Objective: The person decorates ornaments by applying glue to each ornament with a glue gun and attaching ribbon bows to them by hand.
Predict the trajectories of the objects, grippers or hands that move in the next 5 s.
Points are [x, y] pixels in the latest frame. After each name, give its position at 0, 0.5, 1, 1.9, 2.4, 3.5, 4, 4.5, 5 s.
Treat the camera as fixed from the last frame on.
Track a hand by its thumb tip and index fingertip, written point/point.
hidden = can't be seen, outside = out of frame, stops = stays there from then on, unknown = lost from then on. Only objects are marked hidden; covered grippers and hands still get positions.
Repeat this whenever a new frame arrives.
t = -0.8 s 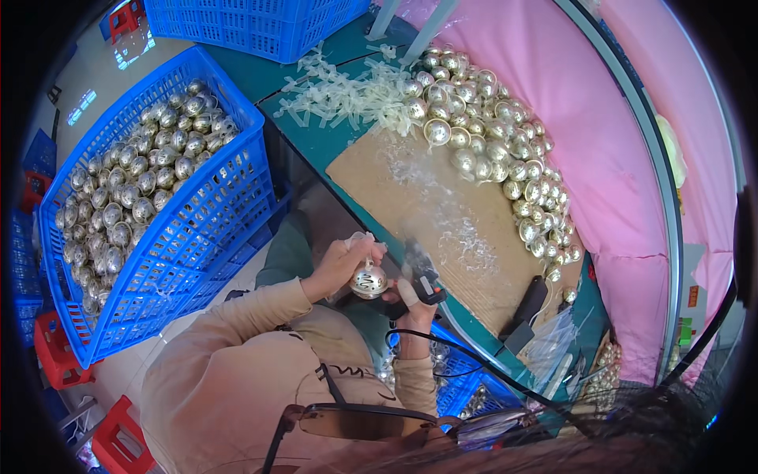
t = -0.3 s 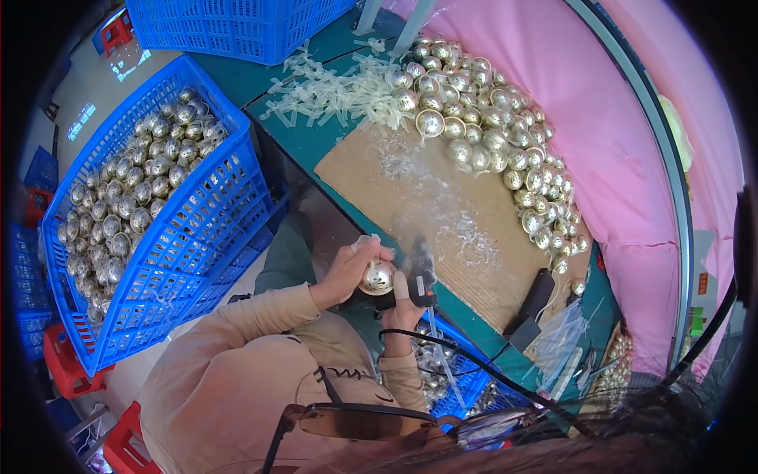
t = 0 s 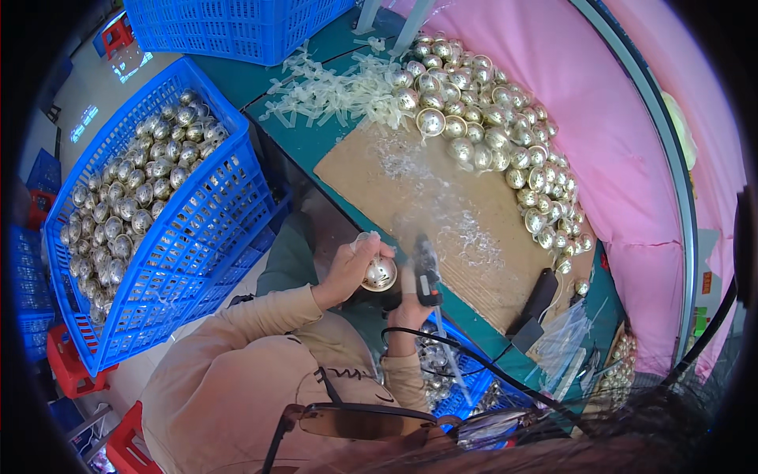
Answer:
shiny gold ball ornament: [378, 274] [368, 254] [367, 251] [366, 250] [366, 251] hidden [358, 245] [341, 235] [312, 225]
black hot glue gun: [425, 273] [414, 288] [411, 289] [410, 289] [404, 290] [396, 291] [468, 268] [478, 262] [473, 260]
left hand: [373, 238]/[388, 256] [363, 223]/[377, 236] stops
right hand: [411, 272]/[416, 265] [405, 294]/[397, 301] [392, 299]/[401, 292] [392, 300]/[397, 287] [389, 302]/[395, 289] [380, 300]/[388, 303] [464, 277]/[456, 280] [476, 273]/[475, 288] [385, 143]/[390, 143]

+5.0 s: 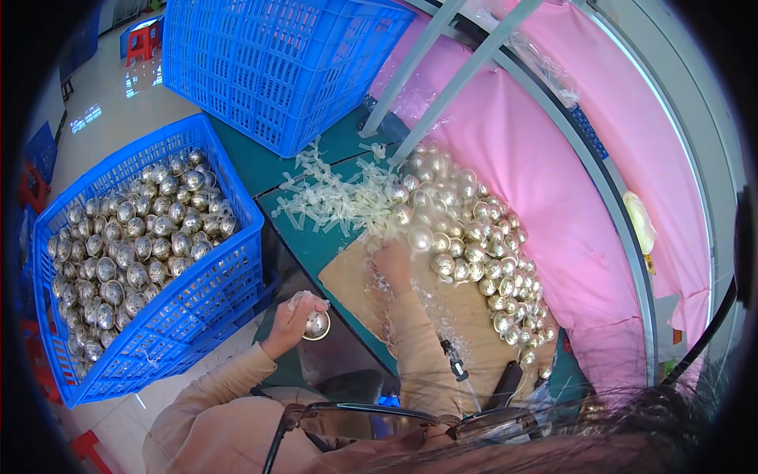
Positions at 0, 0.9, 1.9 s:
shiny gold ball ornament: [315, 325] [331, 330] [336, 349]
small pale ribbon bow: [377, 238] [364, 294] [356, 310]
left hand: [310, 298]/[323, 311] [334, 295]/[348, 310] [344, 325]/[353, 322]
right hand: [376, 250]/[380, 249] [368, 319]/[369, 316] [360, 320]/[360, 314]

